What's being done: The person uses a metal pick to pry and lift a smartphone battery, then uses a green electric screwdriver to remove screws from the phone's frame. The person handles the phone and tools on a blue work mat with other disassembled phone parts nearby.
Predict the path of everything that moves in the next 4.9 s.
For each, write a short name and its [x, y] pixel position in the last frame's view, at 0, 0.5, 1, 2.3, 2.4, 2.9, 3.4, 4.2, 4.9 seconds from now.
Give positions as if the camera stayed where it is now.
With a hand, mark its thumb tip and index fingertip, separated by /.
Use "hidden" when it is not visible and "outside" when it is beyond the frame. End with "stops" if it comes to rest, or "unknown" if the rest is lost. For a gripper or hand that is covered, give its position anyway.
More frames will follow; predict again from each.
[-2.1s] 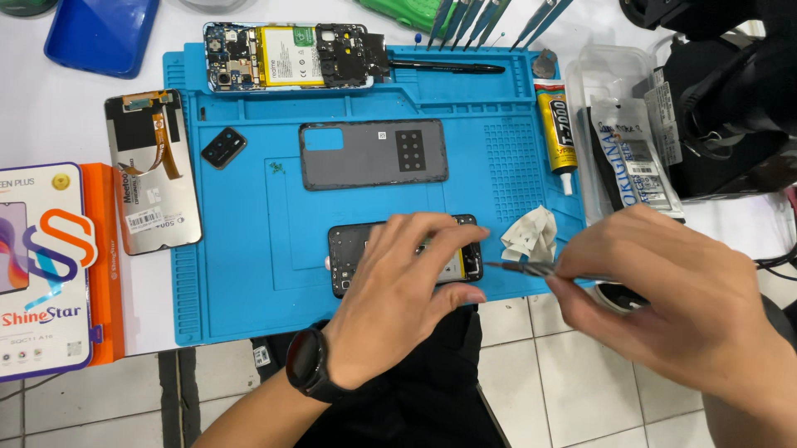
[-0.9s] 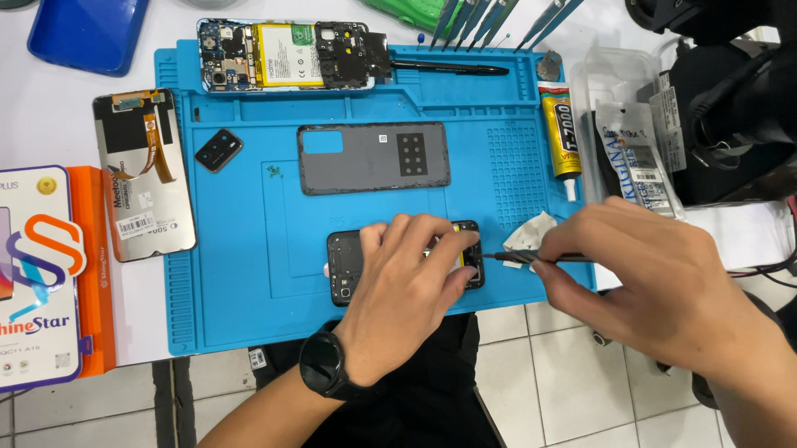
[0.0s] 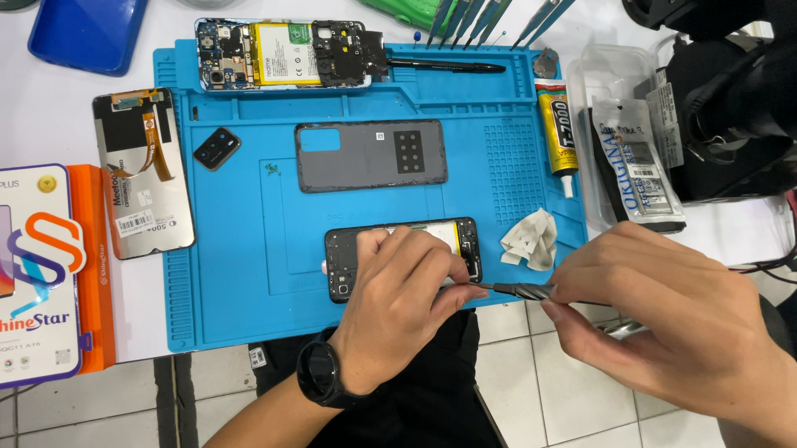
metal pick tool: [543, 292] [535, 242] [525, 235] [521, 231] [512, 233] [514, 226] [496, 181] stops
green electric screwdriver: [408, 11] [408, 11] [408, 11] [408, 11] [408, 11] [408, 11] [408, 11] outside [497, 401]
left hand: [489, 289]/[453, 280] [473, 302]/[479, 230] [465, 291]/[479, 230] [449, 290]/[466, 223] [446, 293]/[459, 222] [438, 291]/[450, 234] [426, 274]/[447, 247] [426, 280]/[442, 251] [496, 367]/[457, 248]
right hand: [547, 295]/[568, 303] [542, 242]/[551, 247] [531, 233]/[534, 234] [492, 229]/[572, 238] [506, 243]/[525, 235] [503, 246]/[519, 224] [499, 187]/[501, 178] outside [497, 386]/[472, 341]

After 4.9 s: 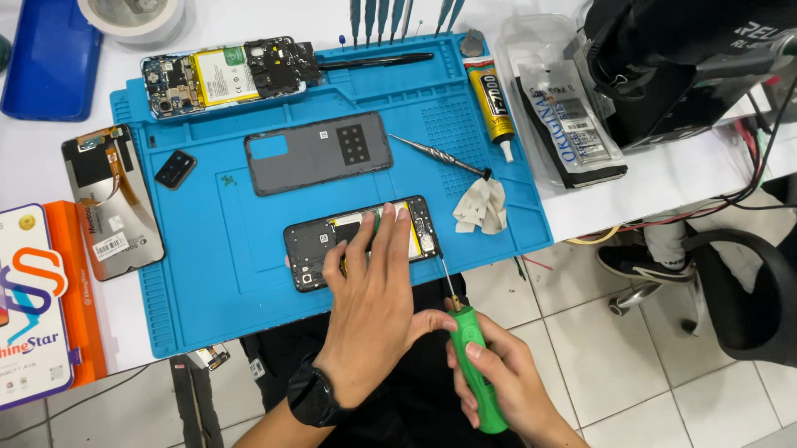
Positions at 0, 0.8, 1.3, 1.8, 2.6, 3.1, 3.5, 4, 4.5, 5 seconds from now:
green electric screwdriver: [474, 361] [464, 354] [468, 356] [471, 356] [473, 344] [473, 346] [476, 350] [473, 356] stops
left hand: [465, 327]/[402, 216] [455, 318]/[402, 227] [462, 319]/[405, 228] [465, 315]/[403, 229] [460, 303]/[406, 227] [459, 304]/[407, 227] [460, 307]/[407, 225] [462, 313]/[404, 225] [468, 312]/[404, 225] [468, 313]/[404, 226]
right hand: [466, 344]/[444, 309] [457, 341]/[436, 308] [459, 341]/[436, 311] [460, 341]/[439, 313] [480, 386]/[444, 291] [490, 386]/[445, 291] [477, 341]/[446, 291] [463, 335]/[441, 329] stops

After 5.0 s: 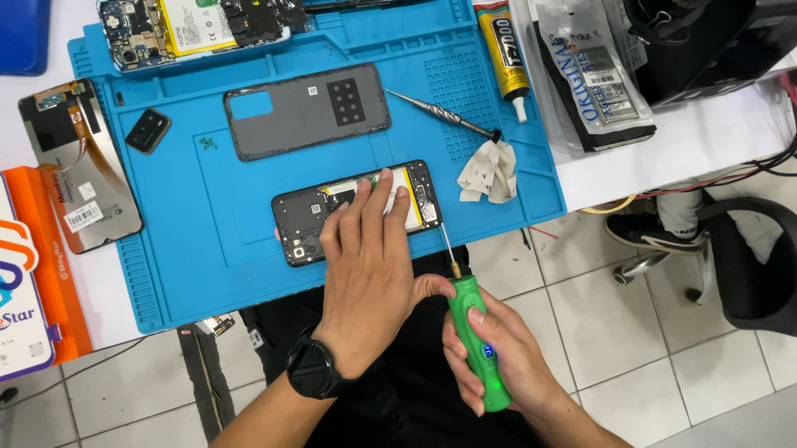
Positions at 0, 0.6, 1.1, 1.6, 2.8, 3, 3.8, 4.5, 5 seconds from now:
green electric screwdriver: [477, 336] [475, 331] [475, 325] [476, 334] [471, 323] [469, 319] [476, 337] [474, 347] [470, 351]
left hand: [468, 288]/[399, 195] [466, 282]/[401, 193] [463, 272]/[400, 194] [467, 283]/[401, 194] [463, 267]/[401, 195] [458, 263]/[400, 195] [469, 285]/[401, 193] [467, 289]/[401, 194] [464, 292]/[401, 196]
right hand: [467, 308]/[442, 307] [463, 298]/[439, 298] [465, 291]/[439, 293] [466, 303]/[442, 303] [463, 288]/[439, 293] [463, 284]/[438, 292] [468, 304]/[444, 304] [468, 311]/[443, 314] [467, 313]/[437, 319]

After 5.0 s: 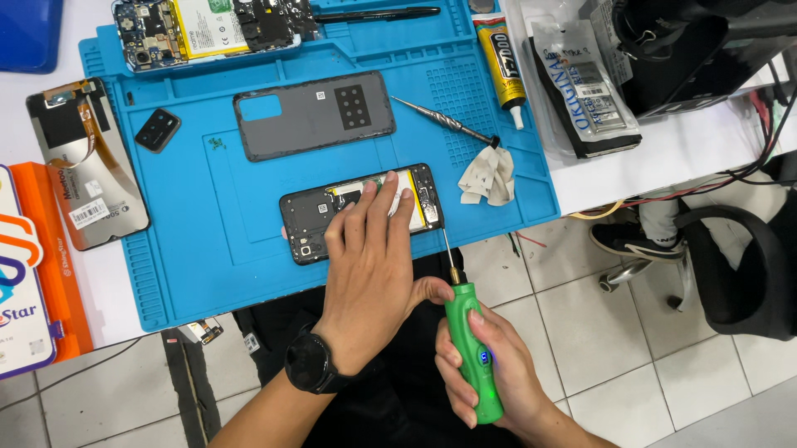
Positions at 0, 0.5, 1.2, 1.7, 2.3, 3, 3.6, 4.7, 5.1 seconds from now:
green electric screwdriver: [472, 346] [469, 348] [466, 317] [472, 328] [468, 329] [471, 325] [470, 313] [472, 320] [472, 328]
left hand: [467, 287]/[406, 196] [464, 287]/[407, 194] [458, 258]/[407, 193] [464, 275]/[408, 196] [458, 265]/[406, 194] [464, 269]/[406, 194] [462, 259]/[407, 194] [463, 267]/[406, 195] [468, 274]/[406, 195]
right hand: [469, 309]/[439, 316] [466, 309]/[433, 314] [463, 279]/[439, 294] [465, 295]/[441, 302] [461, 293]/[438, 300] [466, 290]/[444, 294] [460, 281]/[432, 280] [463, 289]/[432, 286] [463, 297]/[443, 298]

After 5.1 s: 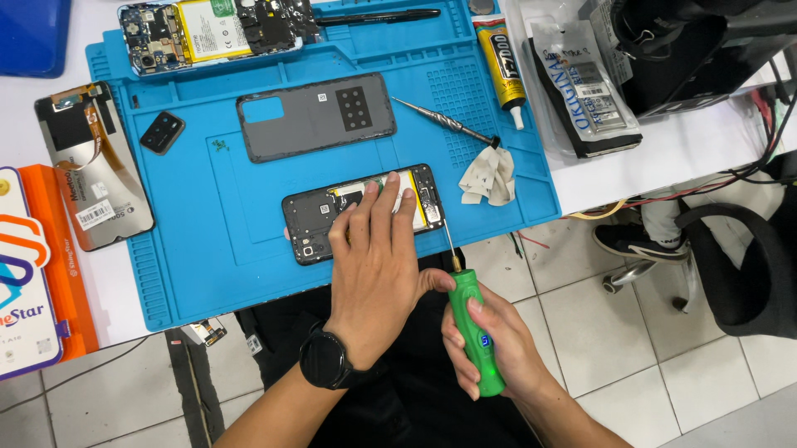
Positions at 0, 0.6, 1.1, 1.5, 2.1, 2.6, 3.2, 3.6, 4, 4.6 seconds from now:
green electric screwdriver: [473, 327] [473, 324] [476, 332] [467, 331] [464, 330] [471, 321] [470, 306] [471, 312] [469, 304] [478, 290]
left hand: [468, 273]/[407, 195] [466, 272]/[407, 196] [469, 285]/[407, 195] [468, 292]/[406, 195] [456, 299]/[406, 192] [468, 280]/[407, 190] [458, 271]/[405, 193] [460, 277]/[404, 194] [457, 267]/[404, 195] [446, 226]/[402, 195]
right hand: [463, 296]/[444, 297] [468, 296]/[446, 300] [467, 305]/[446, 307] [456, 314]/[442, 309] [453, 314]/[435, 306] [463, 304]/[437, 301] [462, 280]/[434, 279] [462, 284]/[438, 287] [461, 275]/[431, 275] [468, 249]/[430, 263]

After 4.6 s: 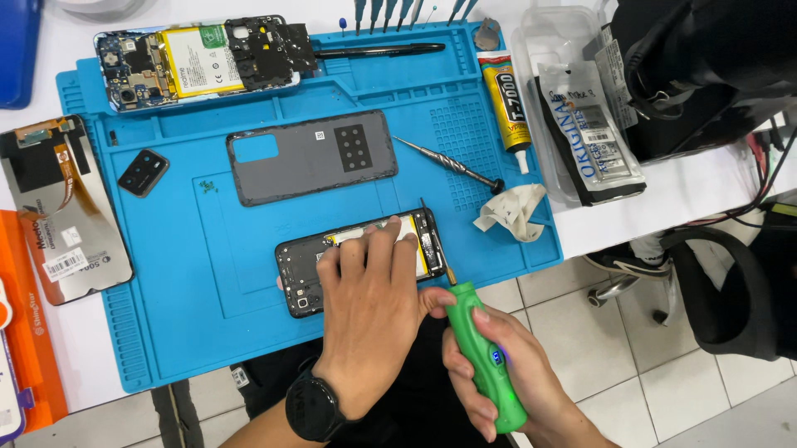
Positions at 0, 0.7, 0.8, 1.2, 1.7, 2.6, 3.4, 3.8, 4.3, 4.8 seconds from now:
green electric screwdriver: [482, 348] [476, 337] [476, 334] [481, 329] [481, 343] [489, 334] [480, 366] stops
left hand: [449, 280]/[403, 243] [443, 266]/[402, 248] [439, 262]/[402, 255] [444, 255]/[402, 259] [449, 266]/[402, 250] [451, 261]/[402, 251] [469, 320]/[401, 252] [465, 315]/[401, 247] stops
right hand: [472, 305]/[430, 315] [468, 290]/[432, 314] [468, 287]/[439, 320] [471, 284]/[444, 321] [472, 299]/[444, 320] [479, 289]/[436, 309] [469, 335]/[443, 340] [468, 336]/[441, 340] stops

